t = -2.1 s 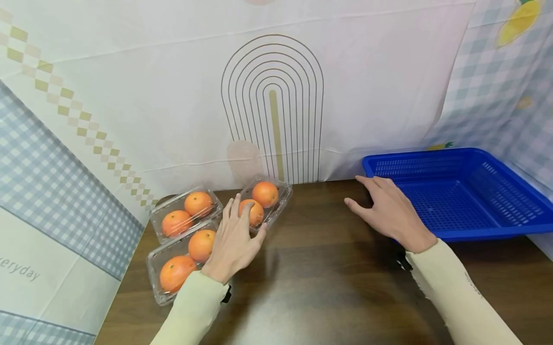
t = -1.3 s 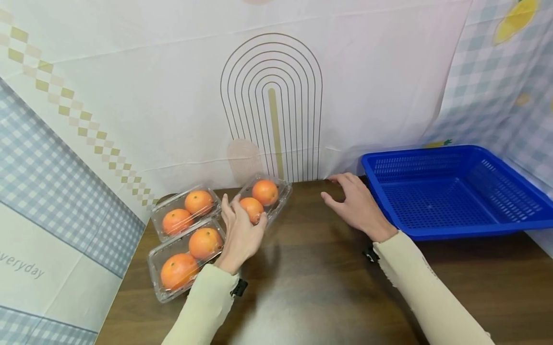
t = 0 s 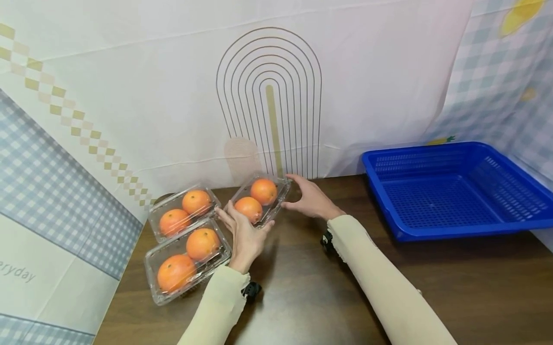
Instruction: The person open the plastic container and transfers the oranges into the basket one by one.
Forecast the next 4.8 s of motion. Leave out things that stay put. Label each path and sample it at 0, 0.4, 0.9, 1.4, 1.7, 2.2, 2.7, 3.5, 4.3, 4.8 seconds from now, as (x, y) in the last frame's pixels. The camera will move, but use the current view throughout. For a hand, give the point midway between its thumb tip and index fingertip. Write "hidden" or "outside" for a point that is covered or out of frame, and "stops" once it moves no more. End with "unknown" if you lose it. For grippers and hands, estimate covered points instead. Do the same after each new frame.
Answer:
clear plastic clamshell container: (258, 201) (260, 201) (268, 203) (282, 208) (289, 210) (301, 212) stops
orange: (264, 192) (266, 192) (276, 194) (292, 201) (301, 203) (313, 208) stops
left hand: (254, 209) (252, 211) (261, 212) (271, 215) (278, 216) (285, 217) (289, 216) (288, 216) (286, 217) (281, 216)
right hand: (285, 189) (285, 192) (297, 197) (313, 207) (322, 211) (331, 213) stops

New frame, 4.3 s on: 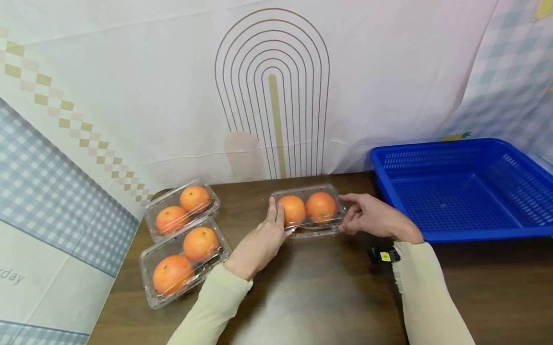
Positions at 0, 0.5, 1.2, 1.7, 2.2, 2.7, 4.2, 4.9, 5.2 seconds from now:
clear plastic clamshell container: (307, 211) (306, 211) (305, 208) (305, 198) stops
left hand: (288, 217) (282, 216) (277, 214) (280, 220) (279, 223) stops
right hand: (341, 212) (339, 212) (339, 198) (338, 181) (332, 189) (330, 201) (323, 214) (322, 217) (320, 221)

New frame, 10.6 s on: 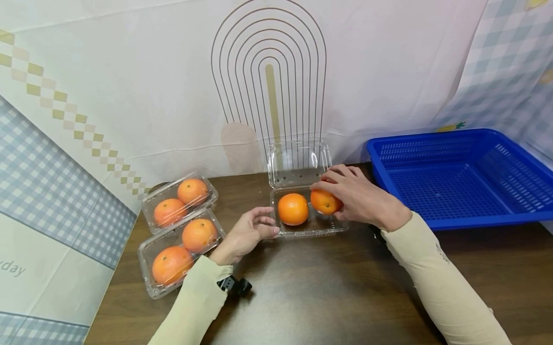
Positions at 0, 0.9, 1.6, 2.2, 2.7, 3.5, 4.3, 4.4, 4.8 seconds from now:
right hand: (324, 202) (325, 202) (327, 201) (328, 201) (329, 200) (332, 199) stops

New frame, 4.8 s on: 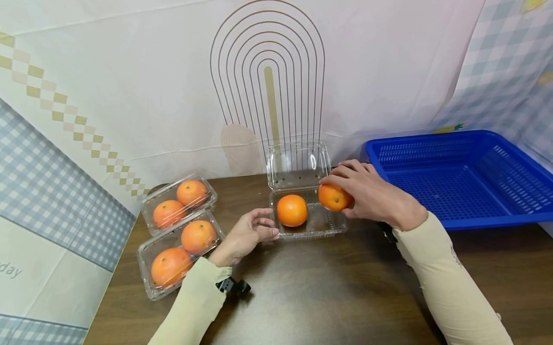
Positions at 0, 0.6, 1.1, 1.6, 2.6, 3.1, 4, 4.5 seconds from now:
orange: (334, 196) (337, 195) (338, 195) (340, 194) (343, 193) (345, 192) (347, 191) (349, 189)
right hand: (334, 199) (336, 198) (337, 198) (338, 198) (341, 197) (342, 195) (345, 195) (347, 193)

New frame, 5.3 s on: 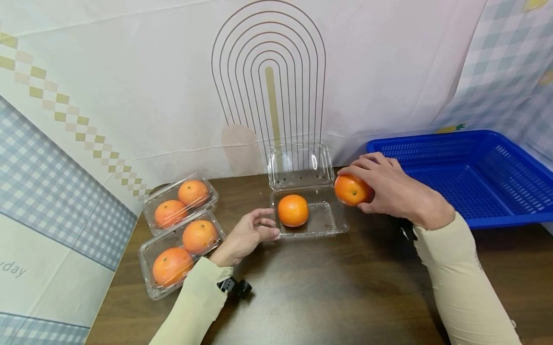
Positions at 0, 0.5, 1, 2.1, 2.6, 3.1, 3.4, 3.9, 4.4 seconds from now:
orange: (353, 189) (355, 187) (357, 186) (362, 184) (364, 184) (368, 183) (370, 182) (373, 181) (378, 180)
right hand: (350, 192) (352, 192) (355, 190) (359, 189) (361, 188) (364, 186) (366, 185) (370, 184) (374, 183)

